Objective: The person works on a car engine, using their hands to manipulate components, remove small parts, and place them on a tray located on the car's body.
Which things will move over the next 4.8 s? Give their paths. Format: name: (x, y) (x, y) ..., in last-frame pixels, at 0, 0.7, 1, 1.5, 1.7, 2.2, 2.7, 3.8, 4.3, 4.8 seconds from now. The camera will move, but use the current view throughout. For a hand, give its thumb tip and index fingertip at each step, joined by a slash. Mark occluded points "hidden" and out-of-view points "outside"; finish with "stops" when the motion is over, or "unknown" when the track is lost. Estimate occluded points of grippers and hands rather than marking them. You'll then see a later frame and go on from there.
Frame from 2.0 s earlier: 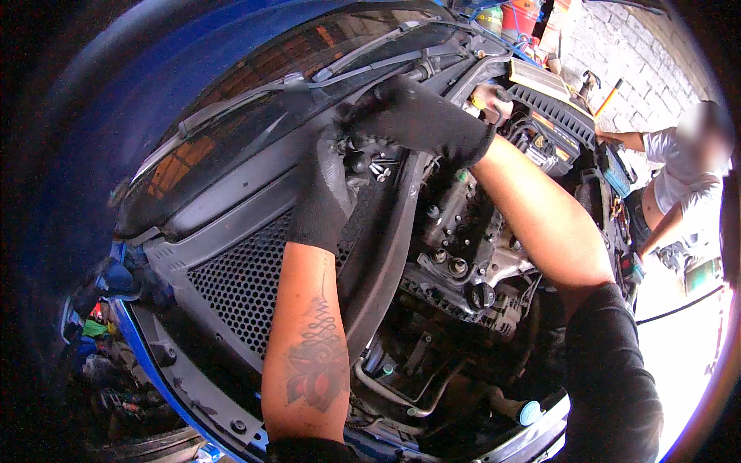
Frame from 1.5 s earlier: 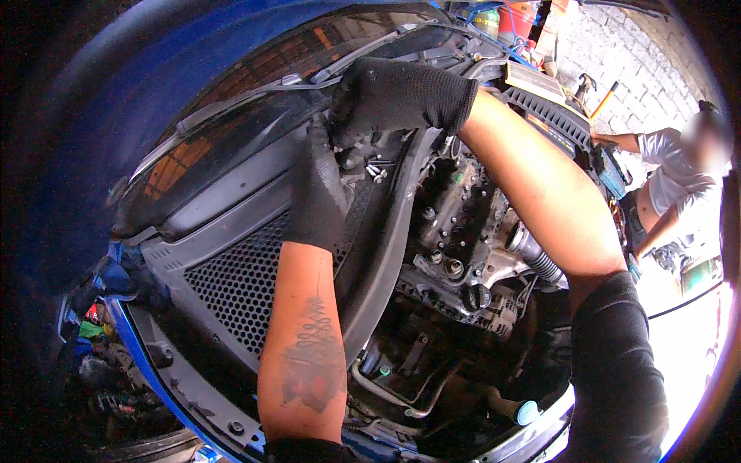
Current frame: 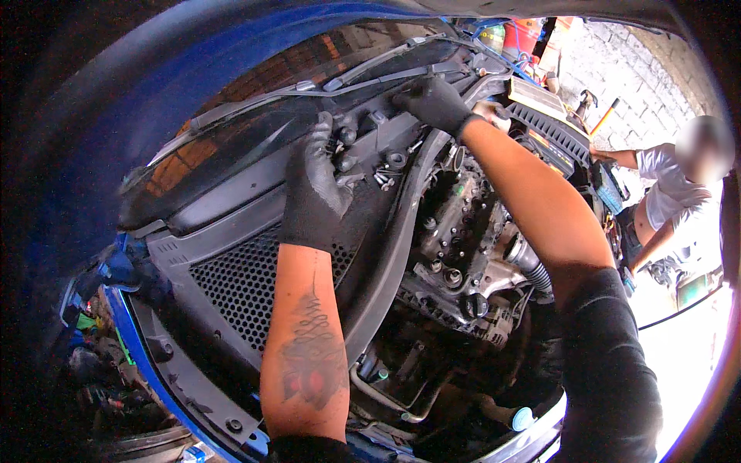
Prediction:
handful of small metal bolts: (333, 148) (337, 147) (336, 147) (348, 151) (341, 154) (347, 154) (357, 153) (357, 160) (359, 161) (353, 158)
left hand: (323, 114)/(343, 118) (329, 114)/(348, 123) (328, 115)/(349, 126) (341, 120)/(361, 129) (337, 123)/(358, 130) (339, 124)/(370, 130) (344, 118)/(376, 124) (350, 135)/(371, 143) (351, 130)/(369, 139) (351, 128)/(373, 141)
right hand: (399, 98)/(405, 94) (384, 103)/(392, 100) (382, 101)/(391, 98) (401, 99)/(397, 92) (398, 104)/(393, 99) (402, 101)/(400, 91) (392, 132)/(374, 120) (406, 127)/(390, 114) (413, 104)/(403, 99) (393, 104)/(386, 94)

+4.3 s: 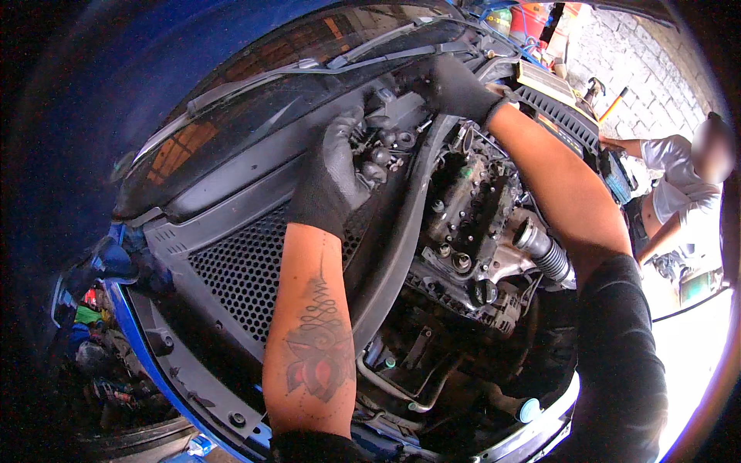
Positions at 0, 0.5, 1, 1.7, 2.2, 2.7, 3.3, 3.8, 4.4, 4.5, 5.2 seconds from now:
right hand: (419, 82)/(409, 77) (400, 81)/(391, 72) (385, 79)/(395, 81) (382, 109)/(370, 100) (391, 81)/(397, 81) (388, 85)/(391, 81) (415, 92)/(399, 77) (393, 90)/(370, 70) (403, 108)/(388, 96) (404, 109)/(390, 97) (404, 84)/(395, 71)

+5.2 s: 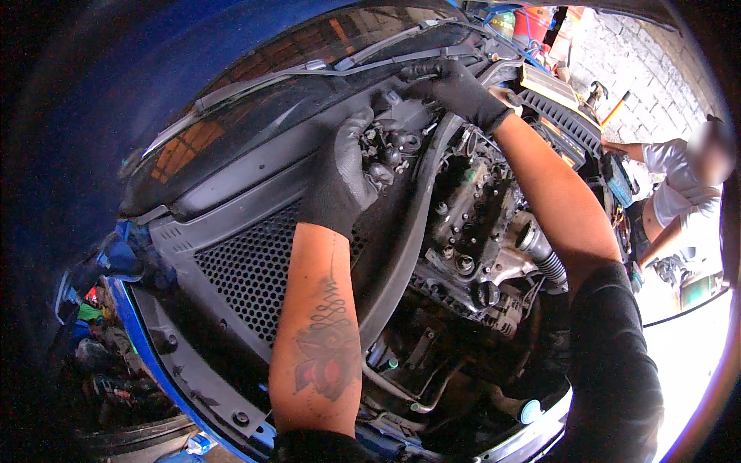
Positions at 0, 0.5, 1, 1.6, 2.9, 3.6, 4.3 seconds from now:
handful of small metal bolts: (374, 141) (371, 143) (367, 137) (367, 144) (323, 148) (290, 186) (265, 186)
left hand: (363, 108)/(384, 122) (367, 103)/(388, 111) (358, 116)/(379, 118) (354, 116)/(374, 122) (320, 126)/(334, 132) (267, 166)/(273, 172) (254, 163)/(265, 173)
right hand: (411, 87)/(402, 73) (388, 124)/(368, 113) (415, 109)/(408, 85) (413, 115)/(416, 105) (567, 424)/(564, 411) (425, 250)/(431, 190) (339, 223)/(341, 226)

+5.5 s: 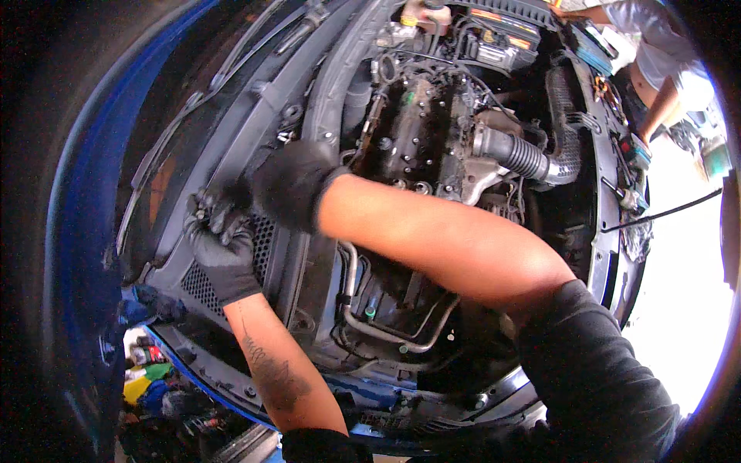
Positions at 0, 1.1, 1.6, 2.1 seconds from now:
left hand: (190, 199)/(199, 204) (501, 404)/(499, 420) (559, 442)/(569, 431) (634, 379)/(635, 364)
right hand: (273, 196)/(278, 193) (576, 424)/(572, 419) (569, 452)/(564, 448) (627, 384)/(626, 375)

